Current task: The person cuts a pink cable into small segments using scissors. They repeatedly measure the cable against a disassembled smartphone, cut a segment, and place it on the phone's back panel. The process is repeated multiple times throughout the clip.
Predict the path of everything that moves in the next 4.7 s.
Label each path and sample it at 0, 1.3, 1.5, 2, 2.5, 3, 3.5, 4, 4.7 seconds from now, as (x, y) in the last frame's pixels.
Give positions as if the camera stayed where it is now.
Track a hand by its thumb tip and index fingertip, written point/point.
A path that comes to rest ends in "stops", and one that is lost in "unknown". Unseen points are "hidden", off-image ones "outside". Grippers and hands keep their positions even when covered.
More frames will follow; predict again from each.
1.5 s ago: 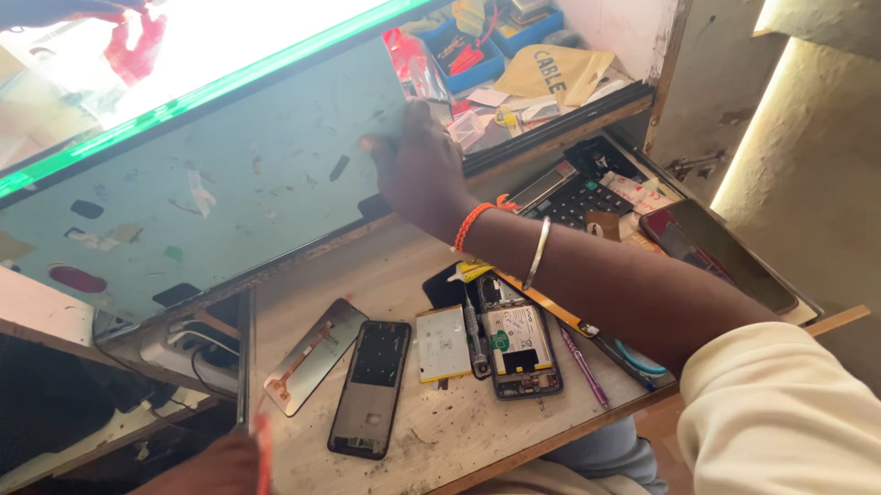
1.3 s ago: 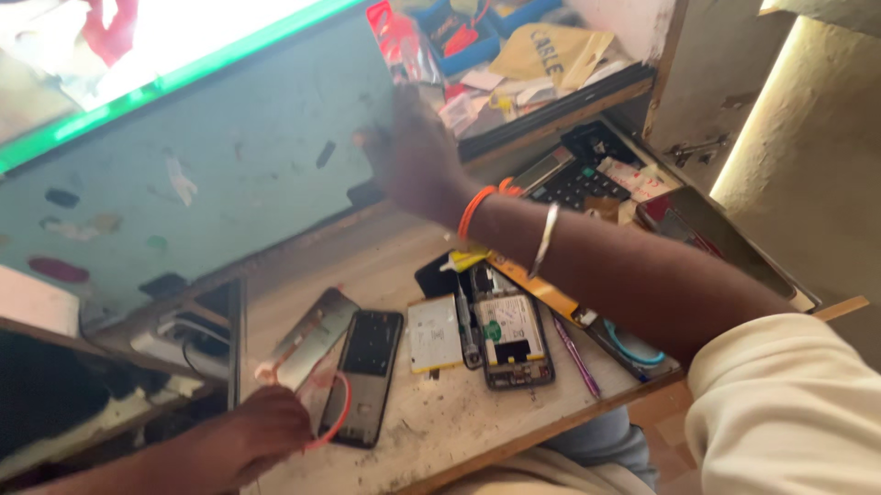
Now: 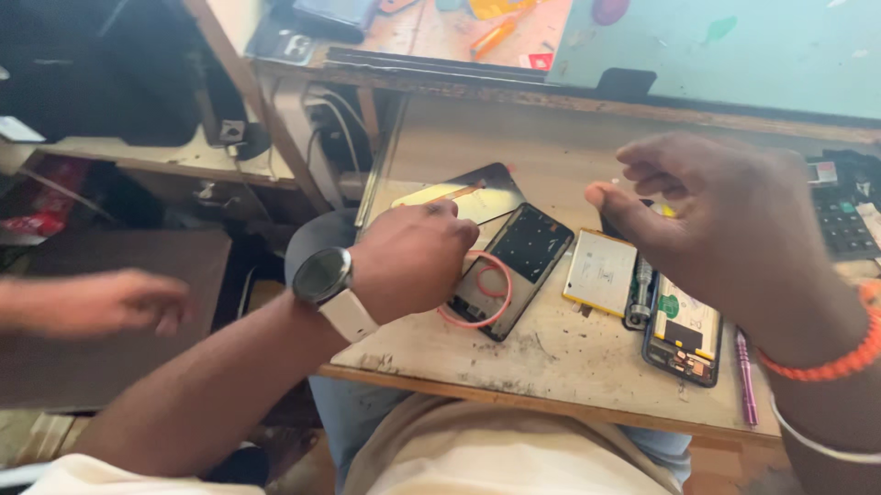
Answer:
pink-red tape ring: (475, 290) (542, 129) (548, 127) (585, 145) (603, 158) (621, 148) (596, 132) (569, 151) (576, 157)
teal-handled scissors: outside outside outside outside outside outside outside (848, 365) outside
left hand: (452, 260)/(454, 249) (529, 75)/(523, 68) (524, 76)/(516, 66) (569, 112)/(561, 92) (589, 158)/(597, 150) (580, 125)/(576, 113) (578, 135)/(575, 113) (569, 128)/(561, 107) (572, 129)/(565, 110)
right hand: (599, 198)/(630, 162) (726, 103)/(694, 102) (674, 146)/(697, 103) (621, 165)/(606, 156) (623, 167)/(619, 151) (595, 194)/(664, 120) (612, 180)/(628, 159) (824, 395)/(866, 372) outside

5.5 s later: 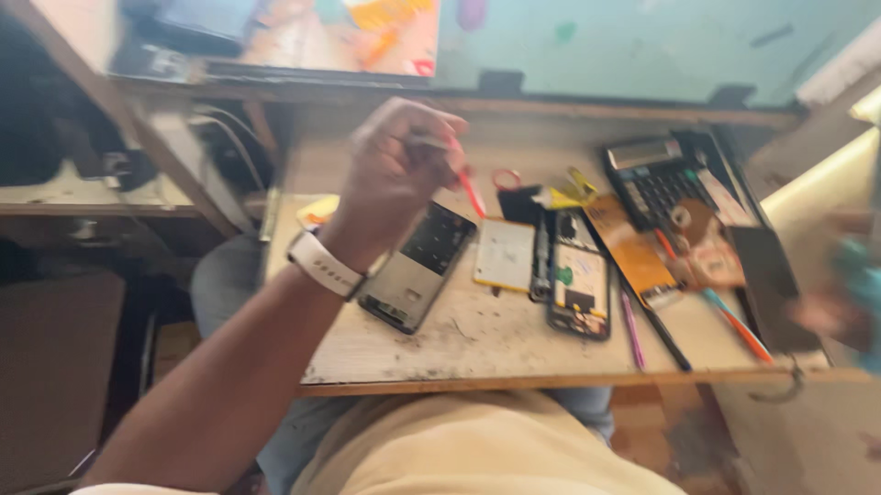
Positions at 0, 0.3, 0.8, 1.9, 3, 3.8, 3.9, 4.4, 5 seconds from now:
pink-red tape ring: (464, 176) (463, 176) (469, 167) (448, 205) (454, 236) (456, 243) (457, 244) (464, 246) (474, 246)
teal-handled scissors: (595, 219) (522, 154) (506, 159) (549, 149) (586, 239) (551, 226) (550, 228) (537, 230) (540, 236)
left hand: (454, 153)/(444, 136) (453, 155)/(444, 134) (472, 187)/(448, 125) (461, 175)/(431, 146) (468, 238)/(479, 171) (471, 258)/(483, 173) (472, 259)/(486, 174) (478, 269)/(494, 177) (484, 269)/(503, 177)

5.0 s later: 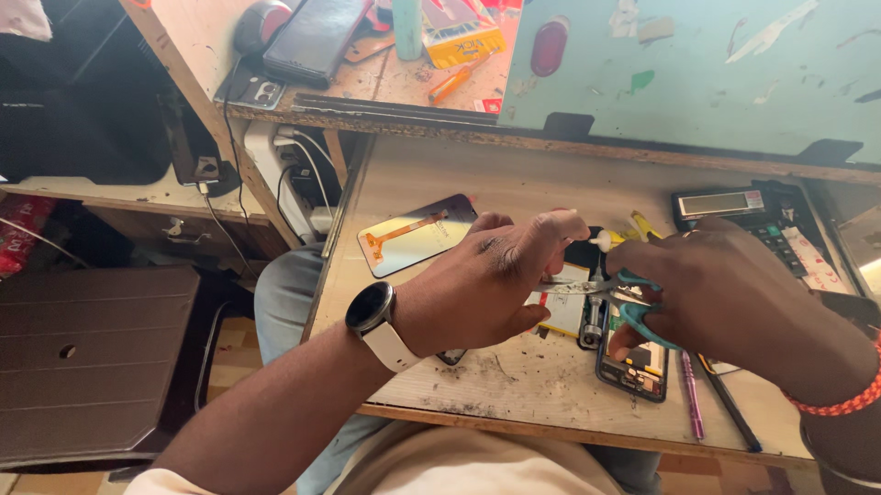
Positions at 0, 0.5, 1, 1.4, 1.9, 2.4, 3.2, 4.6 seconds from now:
pink-red tape ring: (542, 300) (546, 298) (545, 293) (545, 291) (539, 326) stops
teal-handled scissors: (607, 290) (608, 290) (600, 289) (666, 298) (642, 265) (573, 259) (591, 304) (591, 304)
black phone back frame: (453, 356) (453, 356) (453, 356) (453, 356) (453, 356) (453, 356) (453, 356) (493, 262)
short pink tape strip: hidden hidden hidden hidden (543, 227) (540, 216) (535, 239) (524, 254)
left hand: (546, 319)/(576, 232) (547, 317)/(578, 227) (547, 314)/(579, 223) (548, 316)/(575, 219) (552, 295)/(551, 194) (533, 275)/(542, 186) (535, 300)/(526, 155) (497, 257)/(498, 232)
right hand: (607, 345)/(616, 273) (617, 337)/(613, 284) (642, 331)/(607, 250) (694, 374)/(690, 271) (594, 312)/(625, 257) (573, 299)/(608, 260) (555, 218)/(557, 168) (572, 232)/(569, 174)

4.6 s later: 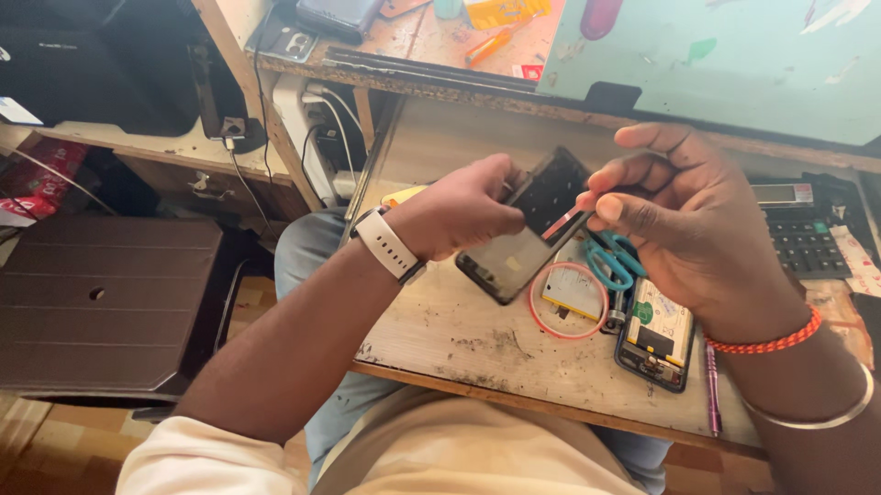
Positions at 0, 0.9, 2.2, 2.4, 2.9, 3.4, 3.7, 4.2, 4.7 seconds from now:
black phone back frame: (530, 228) (562, 244) (588, 249) (589, 252) (590, 253) (592, 255) (590, 253) (580, 248) (581, 250)
left hand: (530, 228)/(532, 203) (565, 184)/(577, 207) (566, 255)/(586, 211) (565, 257)/(586, 214) (567, 258)/(585, 212) (572, 257)/(589, 211) (564, 260)/(589, 211) stops
right hand: (618, 202)/(621, 141) (580, 217)/(601, 154) (586, 211)/(610, 148) (586, 214)/(607, 146) (586, 213)/(605, 144) (592, 212)/(608, 140) (589, 212)/(608, 143) (583, 214)/(606, 153) (581, 203)/(606, 143)

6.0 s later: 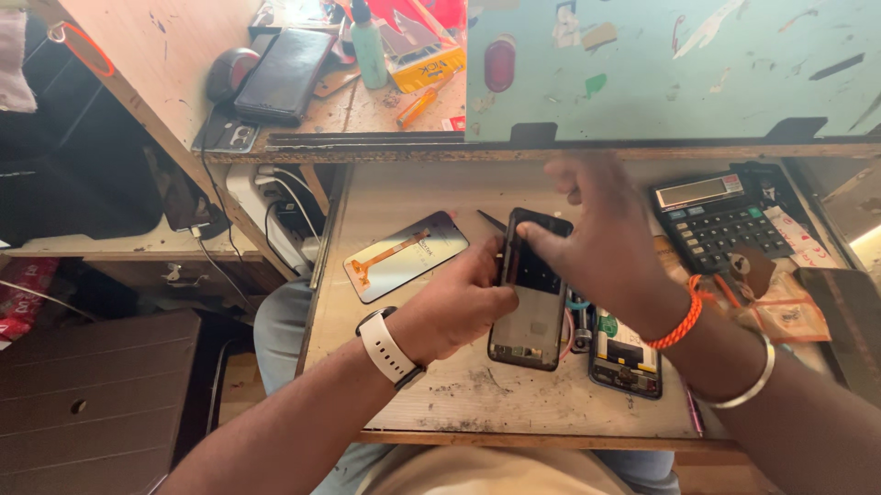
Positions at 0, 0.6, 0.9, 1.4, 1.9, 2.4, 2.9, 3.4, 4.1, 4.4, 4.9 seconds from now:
pink-red tape ring: (566, 337) (566, 337) (566, 337) (566, 337) (520, 340) (498, 208) (477, 237) (493, 236) (538, 229) (525, 223) (498, 240)
black phone back frame: (531, 290) (517, 279) (521, 273) (460, 253) (447, 280) (458, 312) stops
left hand: (515, 300)/(535, 259) (511, 295)/(529, 242) (500, 300)/(527, 238) (474, 209)/(477, 219) (488, 239)/(428, 220) (464, 223)/(444, 212) (473, 210)/(479, 196) (478, 208)/(476, 188) (490, 242)/(508, 217) (482, 222)/(494, 204) (478, 212)/(482, 196)
right hand: (526, 231)/(555, 172) (515, 264)/(530, 200) (516, 254)/(538, 188) (547, 287)/(536, 246) (533, 308)/(533, 298) (550, 228)/(565, 200) (546, 252)/(551, 190) (543, 243)/(554, 194) (554, 210)/(552, 210) (564, 197)/(550, 218) (538, 232)/(548, 199)

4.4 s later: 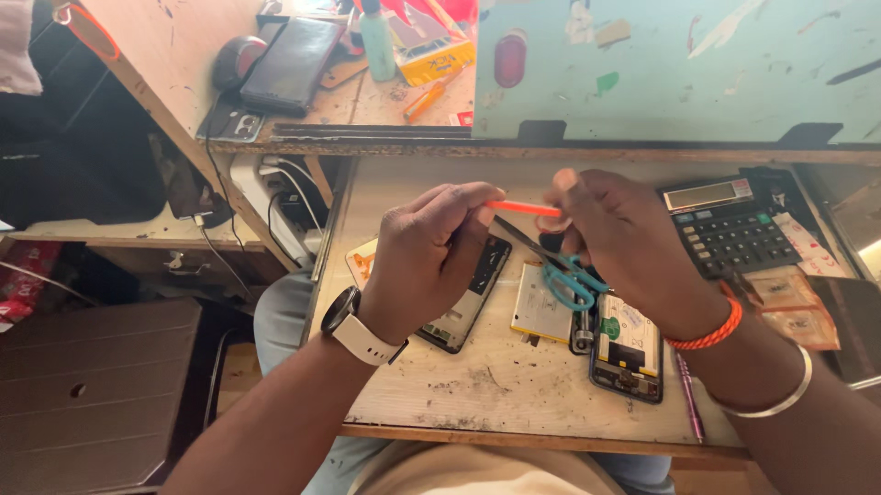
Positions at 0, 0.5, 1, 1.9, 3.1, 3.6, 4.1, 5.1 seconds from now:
pink-red tape ring: (524, 209) (502, 218) (494, 212) (490, 214) (497, 205) (488, 205) (487, 221) (481, 253)
left hand: (484, 212)/(496, 194) (479, 202)/(484, 186) (467, 190)/(478, 193) (472, 202)/(485, 216) (488, 232)/(509, 214) (495, 230)/(502, 214) (498, 237)/(507, 218) (512, 256)/(502, 245)
right hand: (567, 190)/(552, 212) (539, 224)/(551, 190) (527, 248)/(552, 186) (530, 247)/(537, 195) (542, 219)/(541, 207) (532, 235)/(540, 220) (538, 235)/(546, 241) (550, 221)/(573, 231)

